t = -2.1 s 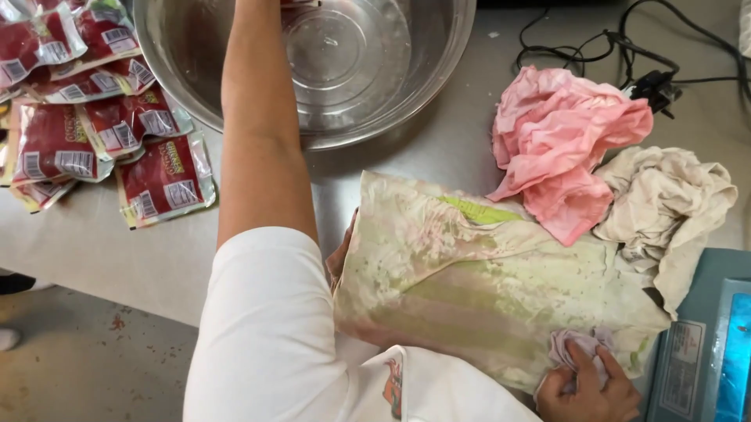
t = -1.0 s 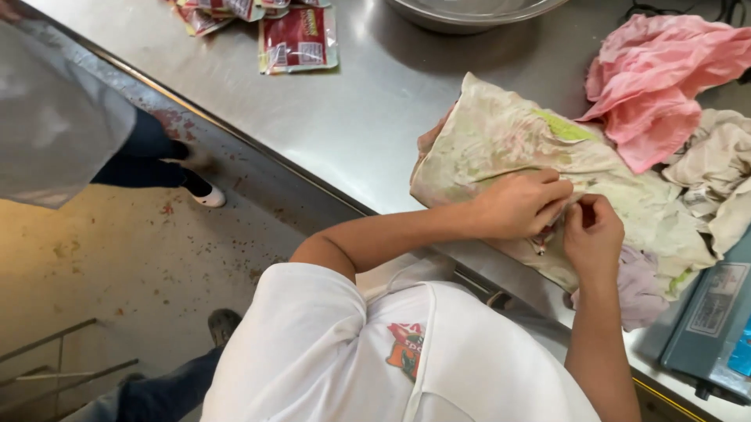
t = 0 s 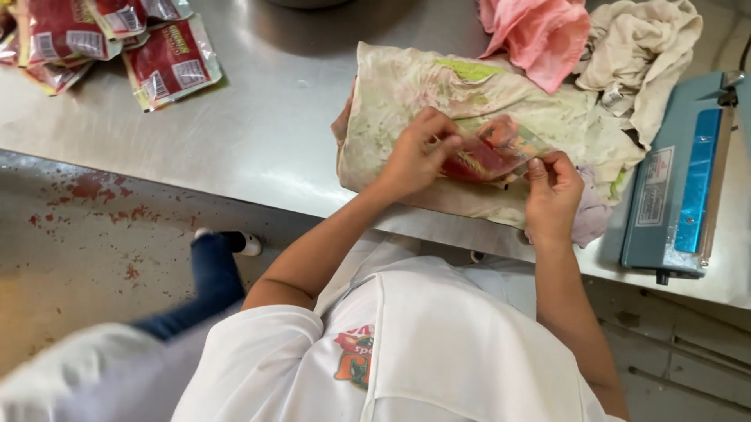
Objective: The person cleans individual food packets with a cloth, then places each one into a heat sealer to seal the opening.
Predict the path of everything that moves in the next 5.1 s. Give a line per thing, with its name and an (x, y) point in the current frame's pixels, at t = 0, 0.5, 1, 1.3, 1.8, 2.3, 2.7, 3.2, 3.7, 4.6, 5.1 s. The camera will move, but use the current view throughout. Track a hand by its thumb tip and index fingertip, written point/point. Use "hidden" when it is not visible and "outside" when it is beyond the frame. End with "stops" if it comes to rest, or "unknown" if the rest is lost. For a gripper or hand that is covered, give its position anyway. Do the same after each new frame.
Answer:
red food packet: (490, 152) (484, 165) (491, 158) (490, 163) (452, 158) (455, 160) (458, 161) (461, 163) (472, 164) (493, 166) (480, 167)
lilac wiping cloth: (589, 211) (589, 211) (568, 207) (559, 208) (503, 130) (486, 185) (492, 185) (529, 171) (486, 196) (557, 195) (591, 171)
left hand: (461, 139)/(458, 136) (450, 132)/(453, 137) (455, 132)/(454, 125) (454, 130)/(453, 132) (455, 132)/(459, 129) (452, 138)/(443, 151) (460, 145)/(457, 149) (456, 144)/(454, 147) (449, 148)/(445, 156) (457, 148)/(454, 148) (461, 145)/(458, 144)
right hand: (536, 158)/(537, 165) (531, 172)/(531, 177) (602, 183)/(599, 181) (590, 194)/(592, 189) (541, 98)/(577, 66) (461, 159)/(466, 137) (470, 167)/(495, 160) (537, 166)/(557, 145) (453, 177)/(445, 129) (594, 171)/(579, 160) (496, 171)/(502, 141)

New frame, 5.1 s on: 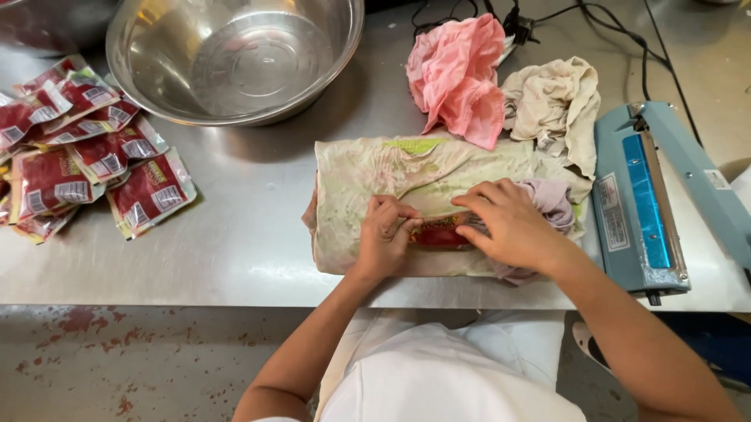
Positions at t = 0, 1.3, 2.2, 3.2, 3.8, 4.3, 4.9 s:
red food packet: (444, 232) (444, 232) (446, 235) (445, 235) (484, 215) (620, 283) (619, 199)
left hand: (421, 217)/(418, 216) (422, 221)/(415, 220) (422, 219)/(418, 219) (421, 218)/(419, 218) (437, 222)/(451, 197) (591, 288)/(585, 270) (602, 203)/(582, 187)
right hand: (460, 233)/(458, 205) (464, 219)/(468, 214) (466, 215)/(468, 211) (465, 214)/(468, 213) (522, 208)/(523, 215) (684, 282)/(679, 290) (717, 222)/(681, 198)

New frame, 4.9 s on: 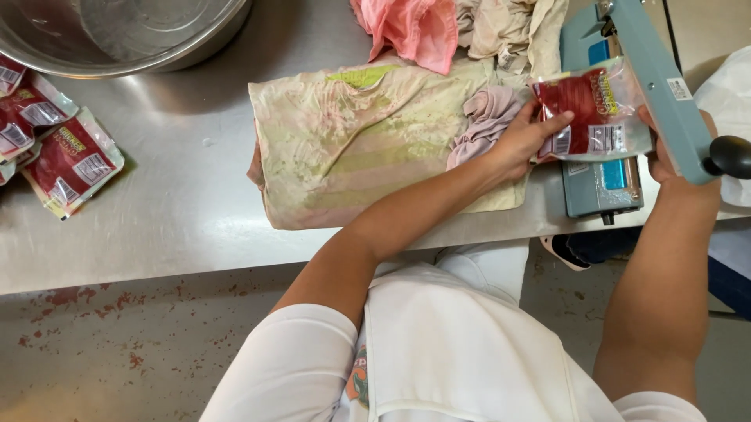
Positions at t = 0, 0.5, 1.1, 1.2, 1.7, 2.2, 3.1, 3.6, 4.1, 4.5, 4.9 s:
red food packet: (589, 113) (596, 104) (588, 106) (585, 107) (586, 105) (584, 108) (585, 105) (586, 106) (567, 91) (411, 158) (387, 164)
blue-grey heat sealer arm with black knob: (663, 89) (676, 75) (654, 97) (649, 99) (649, 96) (649, 101) (652, 102) (649, 102) (671, 87) (636, 83) (636, 83)
left hand: (569, 119)/(552, 103) (575, 108)/(553, 89) (573, 110)/(550, 91) (571, 106)/(552, 89) (566, 104)/(558, 91) (560, 100)/(562, 93) (561, 100)/(561, 93) (575, 101)/(565, 87) (542, 101)/(536, 72) (387, 150)/(380, 117) (381, 179)/(385, 162)
right hand: (686, 128)/(652, 105) (728, 102)/(732, 81) (684, 163)/(687, 139) (681, 161)/(685, 138) (680, 159)/(685, 139) (681, 163)/(687, 143) (682, 162)/(682, 143) (681, 160)/(681, 144) (693, 106)/(701, 115) (457, 148)/(461, 156) (424, 159)/(424, 169)

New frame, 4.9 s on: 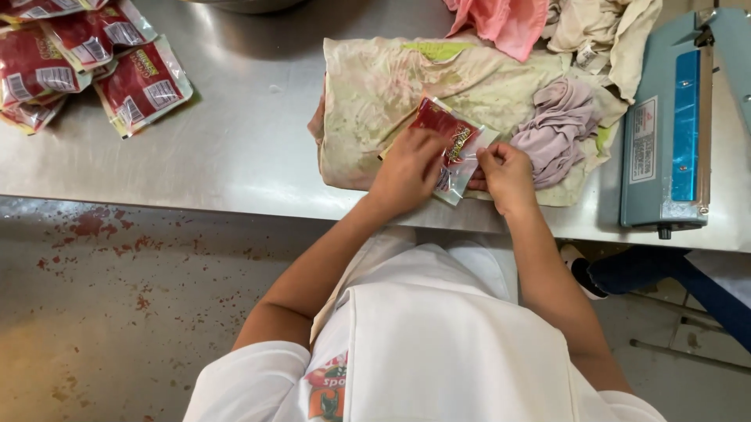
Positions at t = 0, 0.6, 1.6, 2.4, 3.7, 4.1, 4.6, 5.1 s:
left hand: (440, 157)/(448, 141) (449, 180)/(452, 172) stops
right hand: (481, 148)/(479, 158) (507, 155)/(510, 146) (505, 168)/(501, 166) (505, 167)/(499, 165) (506, 174)/(499, 167) (504, 175)/(498, 168) (505, 171)/(498, 164) (505, 169)/(499, 164)

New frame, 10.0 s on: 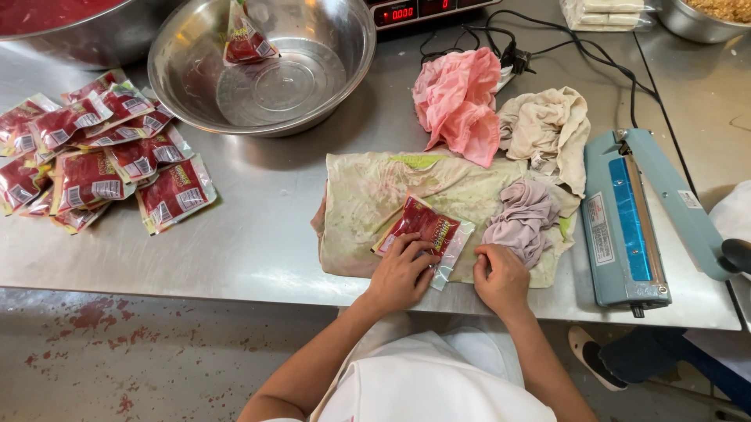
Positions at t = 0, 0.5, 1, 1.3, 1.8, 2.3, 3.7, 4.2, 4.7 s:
lilac wiping cloth: (521, 219) (521, 219) (517, 223) (511, 236) (505, 245) (513, 265) (496, 267) (492, 231) (472, 227)
left hand: (432, 271)/(438, 260) (432, 271)/(437, 261) (442, 280)/(436, 269) (444, 269)/(438, 263) (445, 265)/(436, 265) (442, 258)/(436, 263) (433, 284)/(430, 290) (388, 249)/(384, 243) (377, 246)/(370, 248)
right hand: (482, 255)/(477, 254) (484, 255)/(478, 254) (512, 223)/(530, 197) (500, 230)/(515, 213) (512, 237)/(507, 211) (465, 267)/(457, 250) (465, 281)/(448, 274) (468, 227)/(453, 203) (416, 217)/(417, 209)

